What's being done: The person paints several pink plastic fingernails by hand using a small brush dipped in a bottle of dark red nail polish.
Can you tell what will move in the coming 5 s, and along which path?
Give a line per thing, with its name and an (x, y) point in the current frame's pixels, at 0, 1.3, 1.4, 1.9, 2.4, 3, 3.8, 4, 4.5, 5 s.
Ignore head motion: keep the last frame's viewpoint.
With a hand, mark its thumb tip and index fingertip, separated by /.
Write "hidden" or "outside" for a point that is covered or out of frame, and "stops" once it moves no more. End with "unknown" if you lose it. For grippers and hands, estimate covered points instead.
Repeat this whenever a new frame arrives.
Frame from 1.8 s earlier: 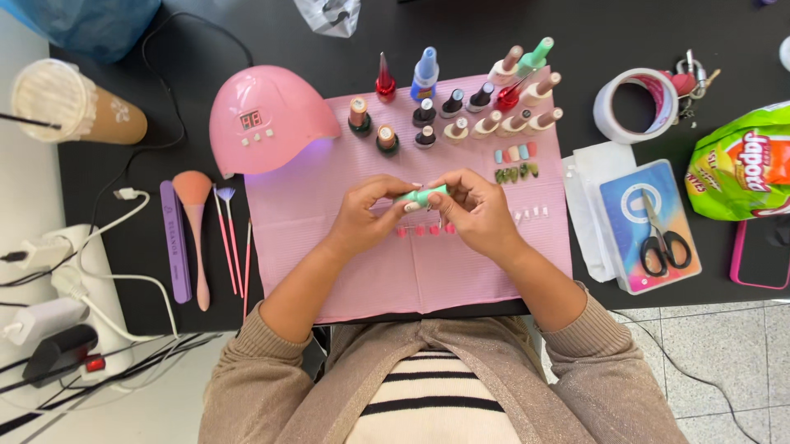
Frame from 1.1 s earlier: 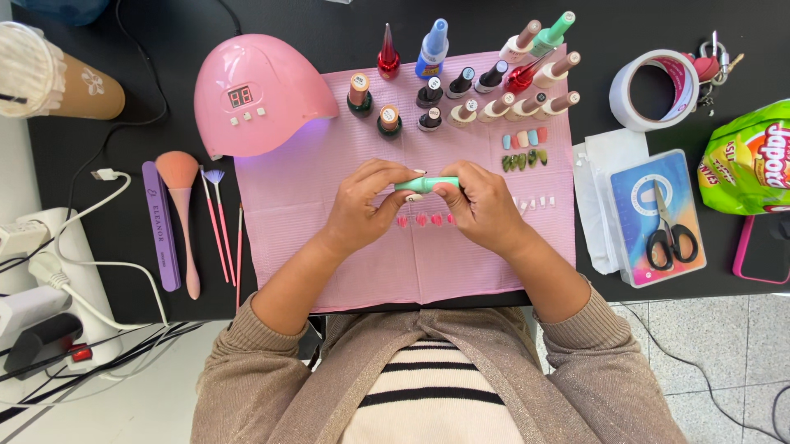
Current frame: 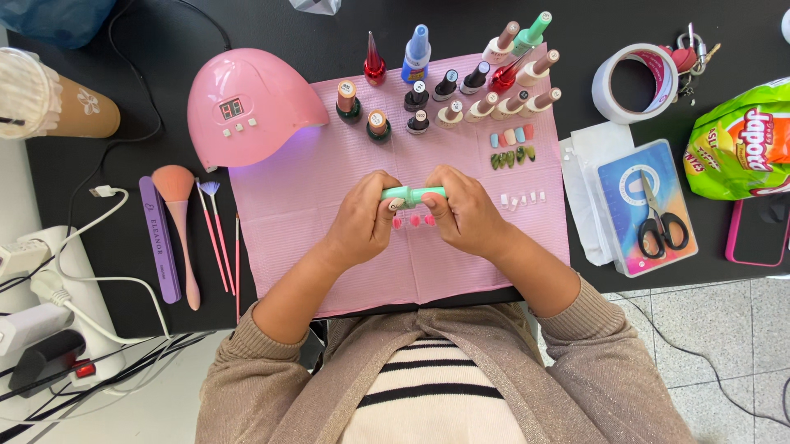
mint green nail polish bottle: (396, 196) (398, 191) (400, 192) (398, 190) (399, 190) (396, 189) (395, 181) (397, 178) (404, 173) (409, 170)
mint green polish cap with brush: (427, 194) (430, 188) (431, 185) (452, 176) (453, 174) (456, 177) (480, 165) (494, 149) (494, 141) (499, 136)
left hand: (394, 201)/(400, 194) (395, 190)/(403, 197) (392, 189)/(404, 197) (389, 185)/(403, 192) (389, 184)/(402, 192) (388, 183)/(401, 190) (390, 184)/(403, 178) (396, 188)/(401, 172) (402, 183)/(404, 165) (406, 180)/(410, 161)
right hand: (424, 198)/(427, 199) (429, 190)/(422, 181) (433, 186)/(427, 184) (449, 177)/(444, 171) (452, 175)/(447, 169) (454, 178)/(448, 172) (476, 167)/(473, 153) (500, 148)/(494, 136) (511, 137)/(495, 131) (520, 130)/(494, 130)

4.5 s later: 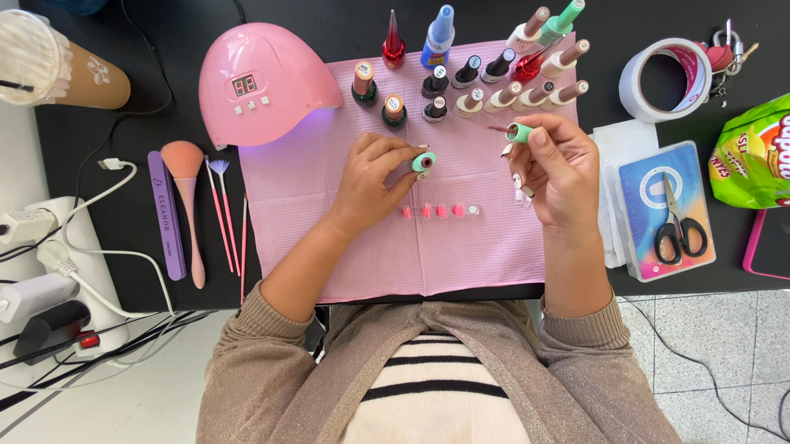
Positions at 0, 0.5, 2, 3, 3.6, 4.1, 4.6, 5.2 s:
mint green polish cap with brush: (521, 133) (526, 128) (542, 131) (503, 158) (513, 156) (576, 146) (519, 151) (488, 185)
pink plastic fingernail on a small stand: (407, 211) (407, 211) (408, 215) (405, 197) (388, 193) (393, 222) (424, 176) (428, 189)
clear holder strip with pink nails: (442, 211) (442, 211) (442, 214) (440, 193) stops
left hand: (420, 171)/(424, 152) (423, 168)/(429, 149) (401, 221)/(397, 200) (406, 200)/(401, 199) (390, 193)/(388, 184) (395, 217)/(400, 205) (416, 169)/(428, 163) (425, 184)/(437, 179)
right hand: (540, 130)/(522, 123) (550, 122)/(521, 121) (566, 125)/(535, 123) (523, 158)/(508, 156) (534, 156)/(515, 157) (581, 151)/(581, 140) (522, 158)/(525, 142) (482, 196)/(488, 183)

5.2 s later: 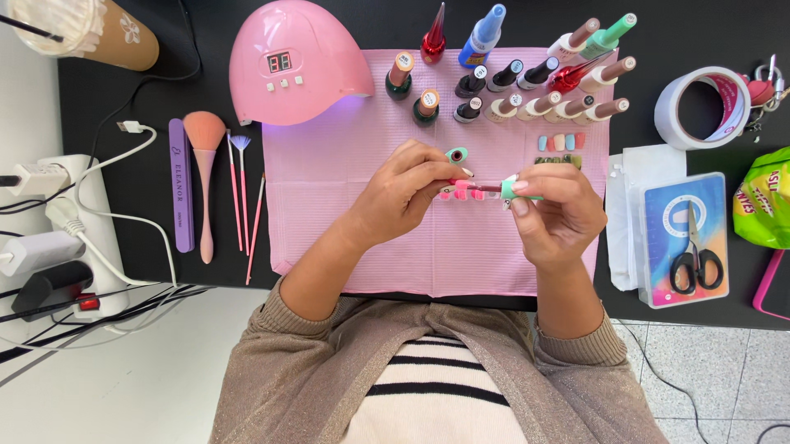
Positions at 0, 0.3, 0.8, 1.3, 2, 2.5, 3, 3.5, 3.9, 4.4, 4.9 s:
mint green polish cap with brush: (517, 189) (509, 193) (503, 191) (508, 191) (555, 181) (510, 187) (505, 186) (513, 180) (518, 187) (517, 177) (503, 184)
left hand: (453, 181)/(465, 177) (453, 183)/(465, 180) (452, 183)/(465, 179) (451, 180)/(464, 178) (440, 170)/(455, 166) stops
right hand: (510, 200)/(517, 187) (505, 204)/(511, 191) (501, 204)/(506, 191) (504, 202)/(509, 189) (560, 187)/(565, 168) (512, 181)/(509, 172) (504, 181)/(503, 172) (513, 175)/(512, 166) (518, 180)/(516, 171) (515, 173)/(516, 164) (497, 179)/(502, 171)

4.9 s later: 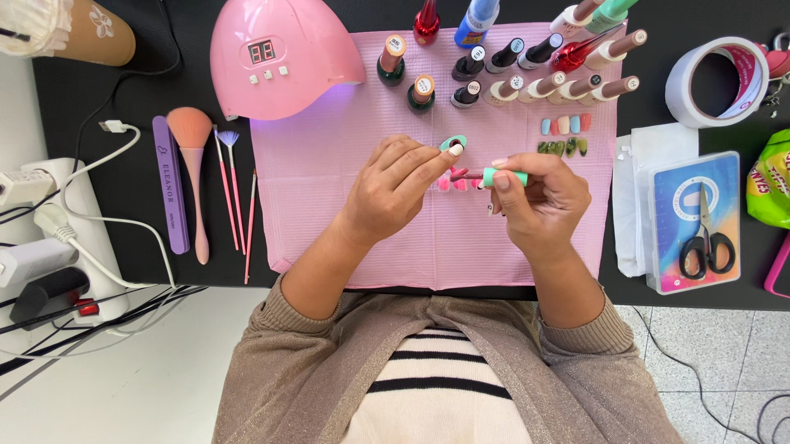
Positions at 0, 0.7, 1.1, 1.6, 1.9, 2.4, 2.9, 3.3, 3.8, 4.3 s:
mint green polish cap with brush: (502, 178) (503, 182) (522, 174) (518, 170) (518, 175) (511, 169) (500, 176) (516, 175) (519, 167) (506, 172)
left hand: (432, 164)/(456, 156) (438, 164)/(458, 157) (433, 162)/(453, 154) (433, 161)/(455, 157) (448, 169)/(459, 159) stops
right hand: (497, 172)/(501, 163) (497, 178)/(501, 169) (518, 169)/(519, 159) (513, 165)/(517, 157) (516, 167)/(517, 159) (507, 162)/(509, 155) (498, 170)/(500, 163) (514, 168)/(516, 160) (518, 161)/(520, 154) (502, 168)/(505, 158)

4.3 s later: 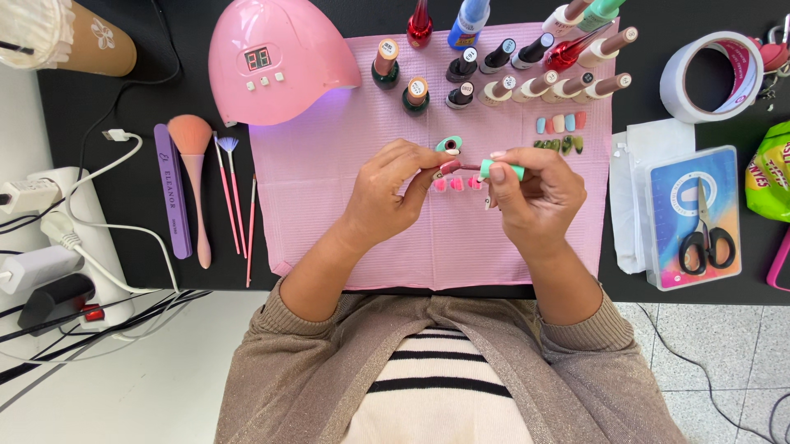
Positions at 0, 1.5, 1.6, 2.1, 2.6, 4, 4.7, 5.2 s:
mint green polish cap with brush: (500, 169) (501, 167) (507, 166) (495, 171) (507, 170) (497, 172) (498, 171) (533, 157)
right hand: (496, 165)/(498, 155) (498, 163)/(502, 152) (503, 161)/(506, 151) (491, 168)/(495, 156) (502, 162)/(504, 152) (491, 165)/(496, 158) (492, 163)/(497, 156) (533, 157)/(532, 146)

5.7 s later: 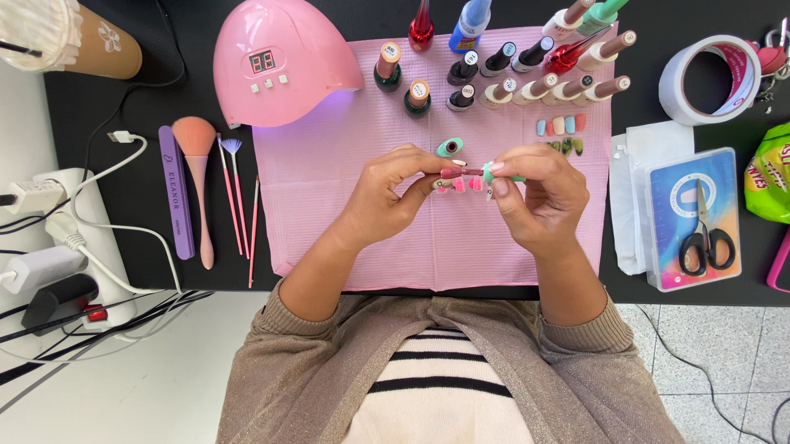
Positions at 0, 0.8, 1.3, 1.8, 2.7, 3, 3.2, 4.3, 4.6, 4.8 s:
mint green polish cap with brush: (497, 173) (508, 171) (502, 174) (508, 171) (504, 167) (528, 164) (504, 176) (516, 164) (506, 177) (504, 171)
left hand: (447, 178)/(459, 169) (445, 178)/(455, 167) (446, 176)/(459, 166) (431, 166)/(455, 159) (429, 165)/(453, 160) (440, 167)/(452, 162) (448, 175)/(457, 165) (444, 172)/(455, 162) stops
right hand: (493, 176)/(497, 166) (501, 180)/(505, 172) (493, 183)/(497, 175) (504, 178)/(505, 168) (501, 172)/(502, 166) (531, 160)/(524, 151) (501, 170)/(501, 163) (512, 155)/(512, 147) (499, 168)/(502, 161) (498, 165)/(501, 157)

